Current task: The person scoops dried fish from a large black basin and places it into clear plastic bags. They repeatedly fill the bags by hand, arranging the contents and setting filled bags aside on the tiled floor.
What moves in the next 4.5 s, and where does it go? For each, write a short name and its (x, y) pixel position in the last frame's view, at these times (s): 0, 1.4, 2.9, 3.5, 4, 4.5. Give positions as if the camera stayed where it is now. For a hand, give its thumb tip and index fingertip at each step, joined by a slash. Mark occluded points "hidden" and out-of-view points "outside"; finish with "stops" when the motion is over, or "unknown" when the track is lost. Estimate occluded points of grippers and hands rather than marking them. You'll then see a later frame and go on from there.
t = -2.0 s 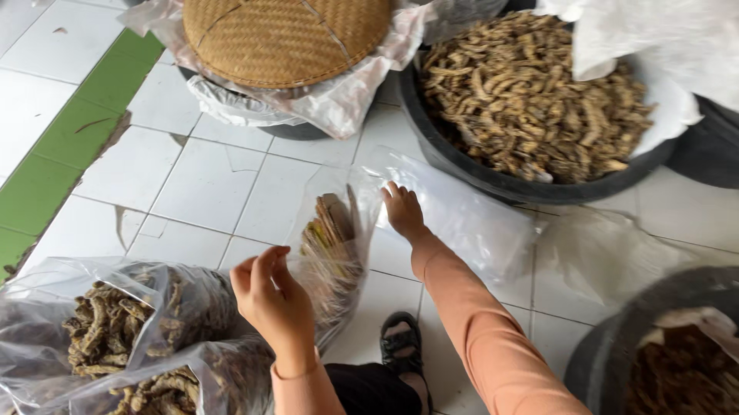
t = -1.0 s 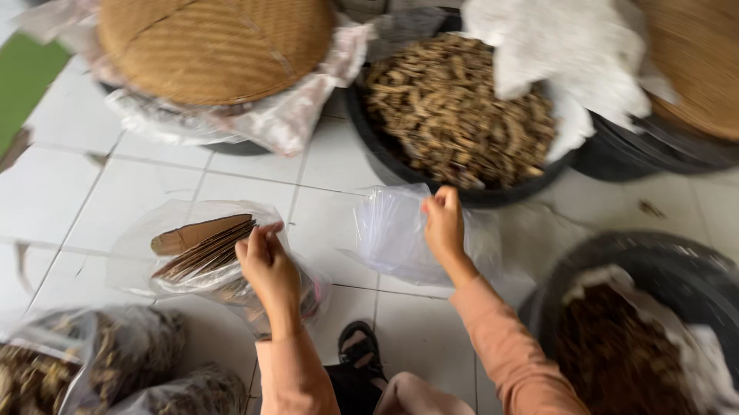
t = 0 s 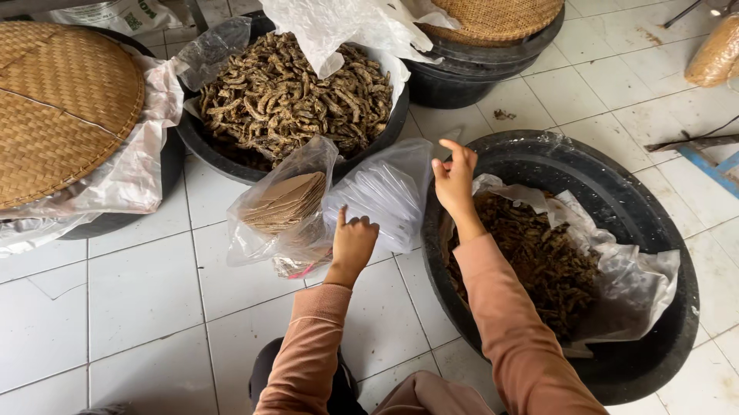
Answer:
pack of clear plastic bags: (381, 198) (383, 243) (397, 247) stops
single clear plastic bag: hidden hidden (538, 330) (541, 340) (589, 365) (588, 315)
rounded brown cardboard piece: hidden hidden hidden (337, 191) (539, 255) outside
left hand: (374, 231)/(375, 233) (382, 196)/(368, 184) (407, 317)/(399, 287) (327, 180)/(335, 171) (490, 321)/(487, 321) (585, 282)/(586, 236)
right hand: (436, 160)/(441, 143) (536, 361)/(543, 350) (567, 388)/(593, 378) outside (679, 409)/(626, 367) outside

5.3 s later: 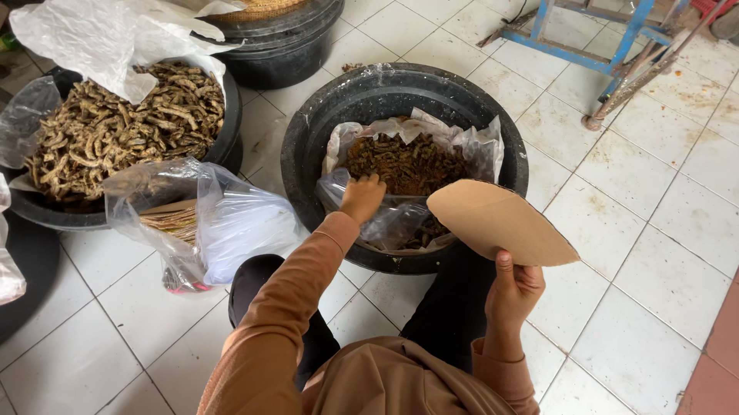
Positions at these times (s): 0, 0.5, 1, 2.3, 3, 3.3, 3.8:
pack of clear plastic bags: (246, 225) (246, 225) (246, 225) (246, 225) (248, 219) (246, 199) (204, 196)
single clear plastic bag: (381, 217) (378, 209) (422, 196) (428, 244) (418, 285) (421, 272) (411, 280)
rounded brown cardboard piece: (502, 222) (513, 222) (432, 215) (385, 145) (382, 228) (391, 221) (383, 231)
left hand: (375, 196)/(377, 188) (366, 168)/(361, 170) (370, 142)/(371, 150) outside (270, 219)/(269, 212) (213, 164)/(215, 164) (241, 167)/(194, 139)
right hand: (505, 255)/(507, 246) (507, 256)/(508, 246) (431, 231)/(439, 224) (358, 189)/(391, 156) (348, 250)/(390, 224) (358, 242)/(405, 219) (350, 267)/(363, 246)

